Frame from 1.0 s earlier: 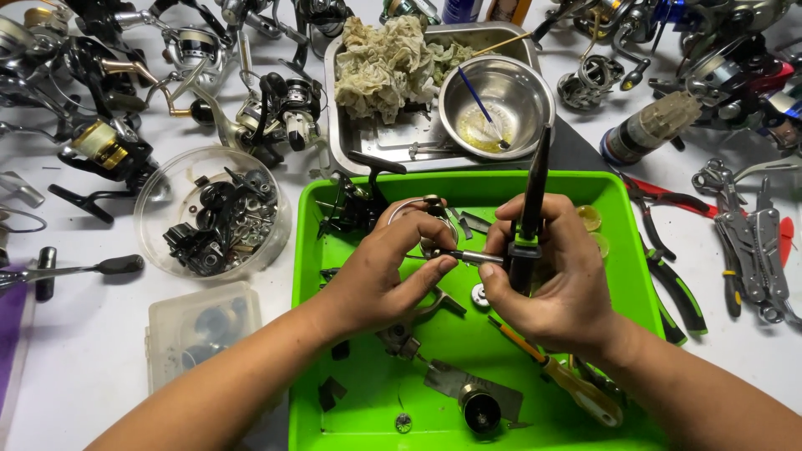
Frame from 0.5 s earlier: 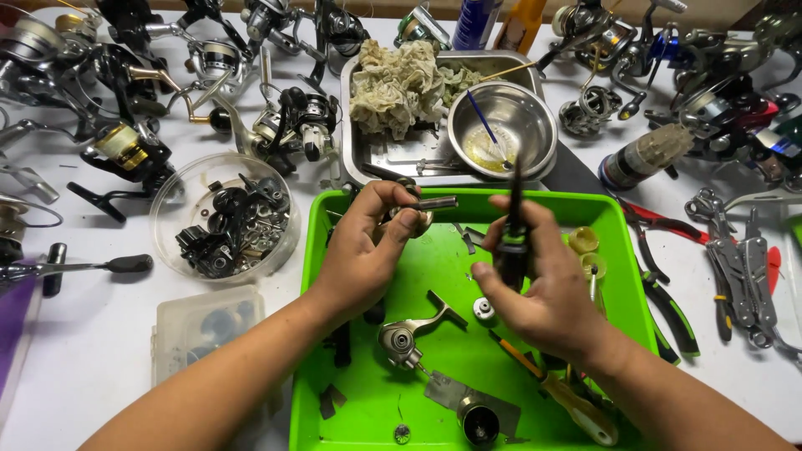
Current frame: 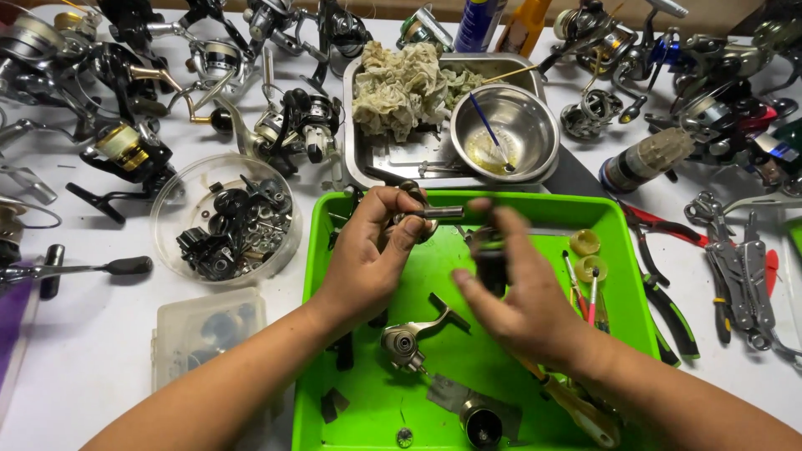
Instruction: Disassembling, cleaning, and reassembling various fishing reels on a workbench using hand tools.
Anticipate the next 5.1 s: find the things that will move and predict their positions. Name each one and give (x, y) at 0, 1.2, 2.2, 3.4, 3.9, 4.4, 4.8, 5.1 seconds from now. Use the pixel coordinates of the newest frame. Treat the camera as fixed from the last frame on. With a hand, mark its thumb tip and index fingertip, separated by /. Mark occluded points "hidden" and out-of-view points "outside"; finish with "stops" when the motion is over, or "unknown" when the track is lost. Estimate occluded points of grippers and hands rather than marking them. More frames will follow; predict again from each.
black and green long-nose pliers: (491, 251) (543, 216) (528, 226) (510, 214) (521, 218) (513, 220) (484, 246) (463, 249)
reel rotor assembly with silver metal shaft: (417, 218) (441, 236) (434, 236) (427, 227) (430, 234) (431, 233) (408, 206) (409, 208)
left hand: (414, 218)/(413, 211) (444, 254)/(442, 242) (440, 249)/(443, 243) (431, 238)/(432, 228) (440, 249)/(440, 238) (436, 245)/(438, 235) (396, 208)/(400, 204) (394, 208)/(401, 202)
right hand: (472, 269)/(491, 204) (494, 252)/(516, 202) (482, 259)/(502, 205) (466, 244)/(489, 190) (475, 247)/(499, 192) (469, 249)/(495, 191) (449, 274)/(471, 208) (441, 277)/(457, 208)

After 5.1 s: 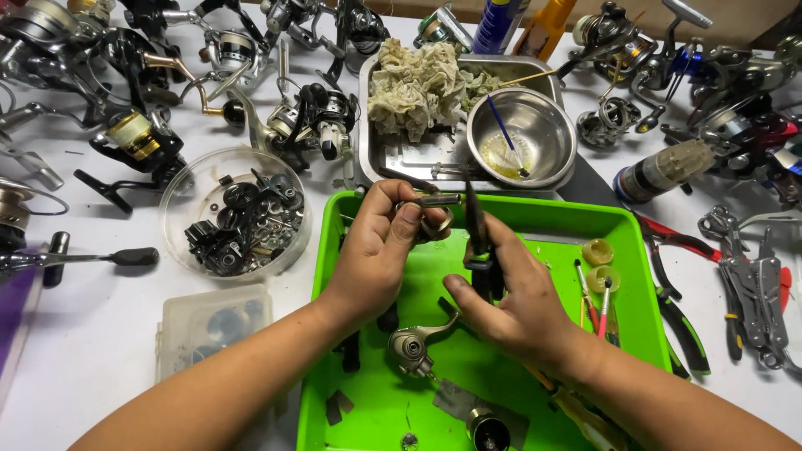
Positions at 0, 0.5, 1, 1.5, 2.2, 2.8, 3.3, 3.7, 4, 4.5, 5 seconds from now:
black and green long-nose pliers: (481, 253) (524, 242) (535, 232) (548, 236) (572, 230) (565, 233) (556, 246) (552, 254) (547, 263) (537, 269) (531, 264)
reel rotor assembly with silver metal shaft: (429, 209) (428, 205) (448, 232) (457, 241) (472, 248) (479, 248) (475, 245) (467, 245) (466, 249) (464, 243) (461, 242)
left hand: (414, 209)/(420, 203) (412, 206)/(416, 201) (450, 242)/(449, 232) (473, 256)/(474, 239) (453, 238)/(483, 248) (464, 253)/(488, 249) (468, 256)/(480, 257) (466, 260)/(480, 256) (470, 267)/(490, 255) stops
right hand: (457, 281)/(477, 211) (464, 272)/(484, 202) (501, 248)/(506, 210) (507, 252)/(517, 207) (528, 246)/(545, 210) (519, 250)/(537, 212) (512, 257)/(531, 221) (507, 262)/(527, 226) (504, 264)/(527, 230) (497, 271)/(517, 236) (492, 266)/(511, 233)

